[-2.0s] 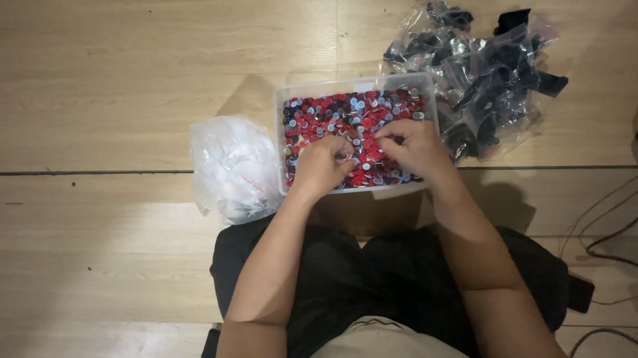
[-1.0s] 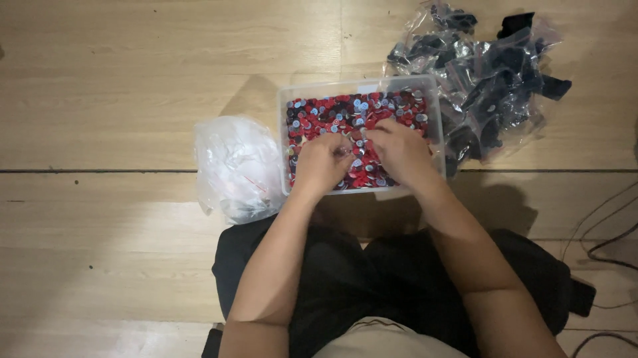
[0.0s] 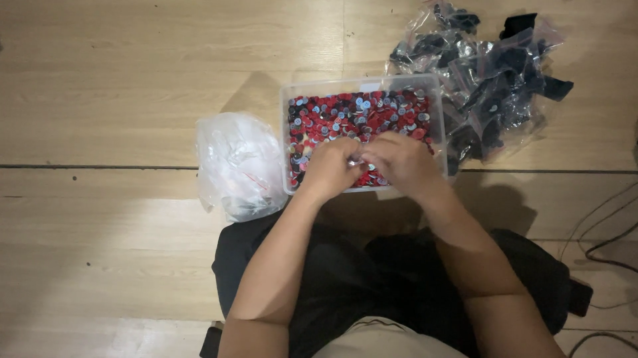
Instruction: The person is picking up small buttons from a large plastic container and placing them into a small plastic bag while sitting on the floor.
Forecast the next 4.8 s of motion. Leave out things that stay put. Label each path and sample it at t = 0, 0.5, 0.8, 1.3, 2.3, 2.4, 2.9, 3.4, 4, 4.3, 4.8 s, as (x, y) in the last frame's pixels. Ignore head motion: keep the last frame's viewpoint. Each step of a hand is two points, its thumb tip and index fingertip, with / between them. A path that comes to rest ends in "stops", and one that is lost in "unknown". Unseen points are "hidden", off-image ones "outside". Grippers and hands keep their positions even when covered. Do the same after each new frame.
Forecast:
small clear zip bag: (355, 160) (352, 156) (352, 156) (353, 156) (357, 158) (357, 157) (356, 159) (356, 158) (362, 145) (366, 152) (364, 155)
left hand: (361, 170)/(364, 158) (361, 165)/(358, 155) (361, 166)/(359, 156) (359, 166)/(359, 157) (362, 170)/(362, 158) (359, 172)/(363, 158) (363, 169)/(364, 159) (364, 170)/(367, 149) (365, 160)/(370, 141) (365, 150)/(368, 143) (363, 151)/(363, 149)
right hand: (366, 154)/(365, 157) (388, 152)/(385, 143) (383, 152)/(377, 146) (388, 141)/(386, 137) (375, 150)/(373, 149) (367, 154)/(361, 155) (388, 141)/(387, 141) (357, 161)/(356, 159) (379, 145)/(376, 138) (373, 152)/(371, 149) (367, 152)/(368, 157)

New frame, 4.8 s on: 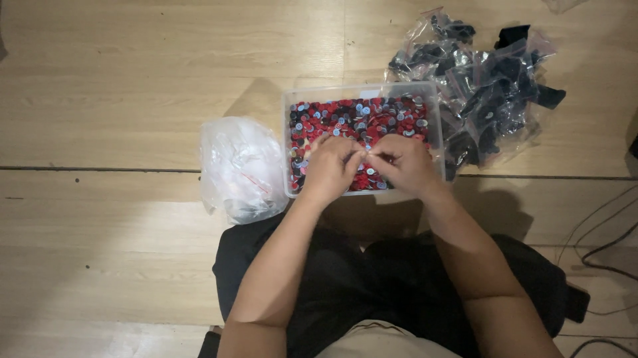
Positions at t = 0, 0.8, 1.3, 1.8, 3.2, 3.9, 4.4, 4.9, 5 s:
small clear zip bag: hidden hidden (235, 148) (362, 169) (370, 154) (349, 152) stops
left hand: (363, 155)/(364, 154) (255, 134)/(261, 141) (245, 142)/(237, 148) (344, 159)/(341, 148) (349, 151)/(355, 149) (350, 168)/(349, 140) (350, 169)/(351, 147) stops
right hand: (367, 157)/(369, 161) (387, 147)/(388, 127) (393, 144)/(389, 120) (378, 168)/(373, 147) (386, 165)/(386, 161) (374, 156)/(368, 150) (373, 165)/(374, 169) (386, 154)/(380, 153) (383, 157)/(380, 156)

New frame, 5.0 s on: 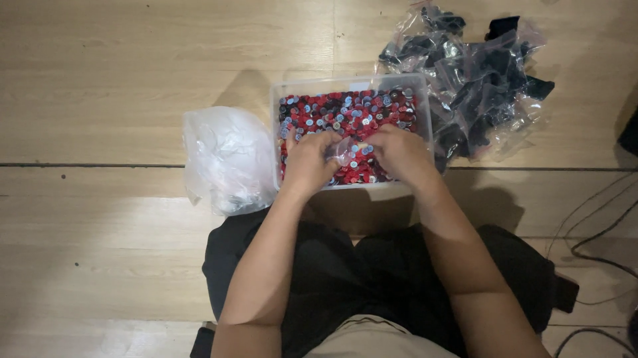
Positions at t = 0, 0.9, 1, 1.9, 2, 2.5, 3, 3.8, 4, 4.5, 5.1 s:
small clear zip bag: (341, 151) (348, 154) (348, 154) (309, 132) (306, 131) (310, 130) (322, 138) (323, 137) (319, 134) (325, 136) (307, 128)
left hand: (340, 164)/(339, 141) (342, 168)/(344, 145) (348, 168)/(349, 147) (331, 139)/(317, 125) (328, 136)/(315, 124) (329, 139)/(318, 126) (334, 151)/(329, 134) (341, 150)/(329, 133) (337, 142)/(326, 129) (336, 145)/(330, 126) (330, 132)/(319, 116)
right hand: (373, 152)/(370, 151) (371, 144)/(366, 136) (359, 147)/(358, 146) (355, 124)/(351, 121) (359, 143)/(359, 143) (348, 127)/(343, 128) (370, 118)/(360, 113) (366, 119)/(355, 116) (356, 134)/(348, 126) (354, 123)/(353, 123) (351, 97)/(341, 97)

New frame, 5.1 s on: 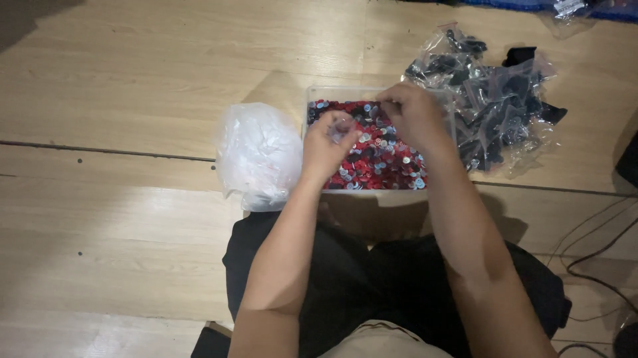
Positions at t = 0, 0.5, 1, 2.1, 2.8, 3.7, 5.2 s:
small clear zip bag: (340, 130) (335, 126) (338, 127) (333, 124) (342, 130) (332, 122) (329, 121)
left hand: (362, 136)/(353, 120) (354, 129)/(344, 117) (356, 131)/(347, 119) (352, 128)/(342, 117) (360, 136)/(354, 124) (350, 125)/(341, 113) (347, 123)/(338, 112)
right hand: (385, 105)/(376, 104) (408, 149)/(398, 161) (372, 142)/(364, 141) (353, 136)/(353, 132) (366, 125)/(362, 120) (377, 132)/(367, 125) (393, 161)/(378, 157)

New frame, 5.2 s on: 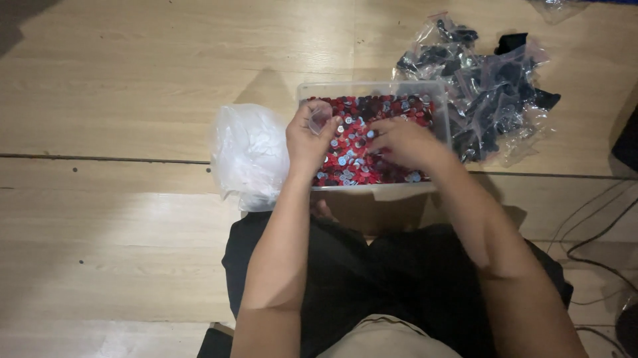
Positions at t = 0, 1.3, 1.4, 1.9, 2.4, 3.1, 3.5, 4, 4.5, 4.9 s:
small clear zip bag: (319, 117) (321, 118) (321, 118) (318, 118) (317, 118) (324, 121) (311, 117) (314, 120) (329, 125) (339, 130)
left hand: (337, 118)/(327, 108) (339, 121)/(330, 111) (338, 121)/(329, 111) (333, 117)/(323, 106) (334, 117)/(323, 106) (342, 124)/(333, 113) (328, 111)/(318, 103) (330, 115)/(322, 108) (349, 129)/(339, 118) (360, 137)/(352, 123)
right hand: (386, 154)/(370, 151) (356, 116)/(353, 116) (342, 126)/(344, 121) (335, 126)/(338, 126) (334, 125)/(342, 129) (343, 113)/(341, 112) (337, 107)/(333, 108) (354, 134)/(347, 127) (378, 135)/(377, 128) (366, 120)/(363, 112)

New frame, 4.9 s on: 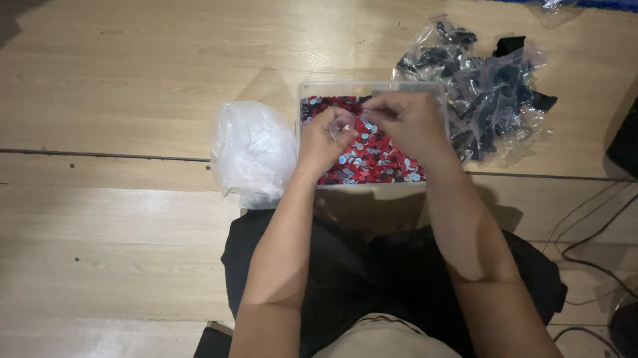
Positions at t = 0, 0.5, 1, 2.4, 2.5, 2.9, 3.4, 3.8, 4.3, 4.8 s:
small clear zip bag: (340, 128) (322, 117) (338, 125) (337, 127) (338, 126) (339, 130) (337, 126) (342, 132) stops
left hand: (361, 135)/(353, 121) (341, 118)/(331, 106) (355, 132)/(349, 119) (350, 131)/(345, 121) (351, 133)/(345, 119) (352, 137)/(348, 122) (350, 135)/(345, 120) (355, 139)/(353, 125) stops
right hand: (367, 117)/(365, 109) (349, 152)/(347, 148) (363, 125)/(362, 119) (358, 147)/(356, 143) (360, 144)/(359, 140) (354, 122)/(349, 115) (367, 136)/(362, 134) (358, 129)/(355, 123) (374, 153)/(368, 154) (372, 149)/(370, 149)

